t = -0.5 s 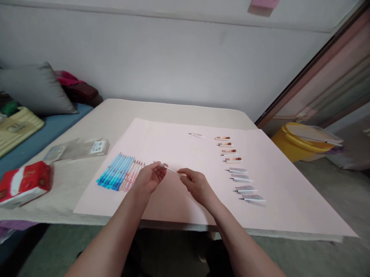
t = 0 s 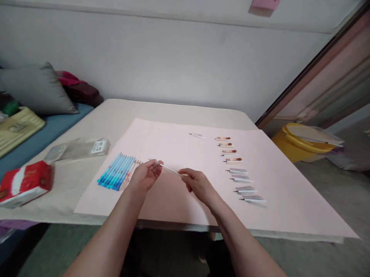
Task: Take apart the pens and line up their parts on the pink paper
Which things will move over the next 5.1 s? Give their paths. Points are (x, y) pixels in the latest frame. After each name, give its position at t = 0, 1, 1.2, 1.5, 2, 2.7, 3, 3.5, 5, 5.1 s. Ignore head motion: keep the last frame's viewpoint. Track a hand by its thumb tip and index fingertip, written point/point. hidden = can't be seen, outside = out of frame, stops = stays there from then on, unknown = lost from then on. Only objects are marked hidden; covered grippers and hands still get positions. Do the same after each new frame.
white pen refill: (170, 170) (174, 161) (172, 162) (171, 165) (166, 166) (177, 172) (176, 172) (174, 170) (196, 141) (197, 141)
translucent pink pen barrel: (186, 176) (191, 171) (188, 171) (187, 173) (190, 167) (184, 173) (182, 174) (179, 172) (198, 141) (199, 142)
pink pen tip section: (154, 162) (160, 164) (167, 169) (166, 171) (162, 171) (175, 177) (176, 176) (174, 171) (195, 141) (195, 142)
left hand: (156, 161)/(155, 161) (161, 162)/(160, 162) (170, 165)/(168, 165) (170, 165)/(167, 165) (166, 165)/(164, 164) (181, 172)/(178, 174) (180, 171)/(177, 173) (179, 170)/(177, 171) (166, 163)/(165, 161) (166, 163)/(165, 161)
right hand: (183, 177)/(177, 175) (187, 168)/(184, 168) (185, 170)/(182, 169) (183, 173)/(178, 172) (193, 171)/(191, 169) (180, 172)/(181, 172) (181, 172)/(178, 169) (179, 171)/(178, 167) (199, 146)/(197, 142) (198, 144)/(196, 142)

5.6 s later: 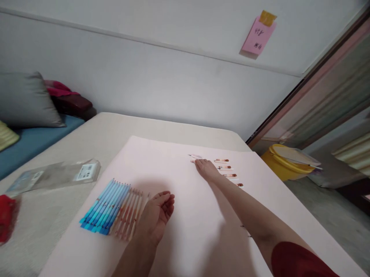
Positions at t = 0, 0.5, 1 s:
left hand: (169, 195)/(167, 192) (170, 194)/(167, 192) (174, 201)/(173, 198)
right hand: (197, 165)/(197, 163) (203, 174)/(199, 172) (182, 224)/(181, 219)

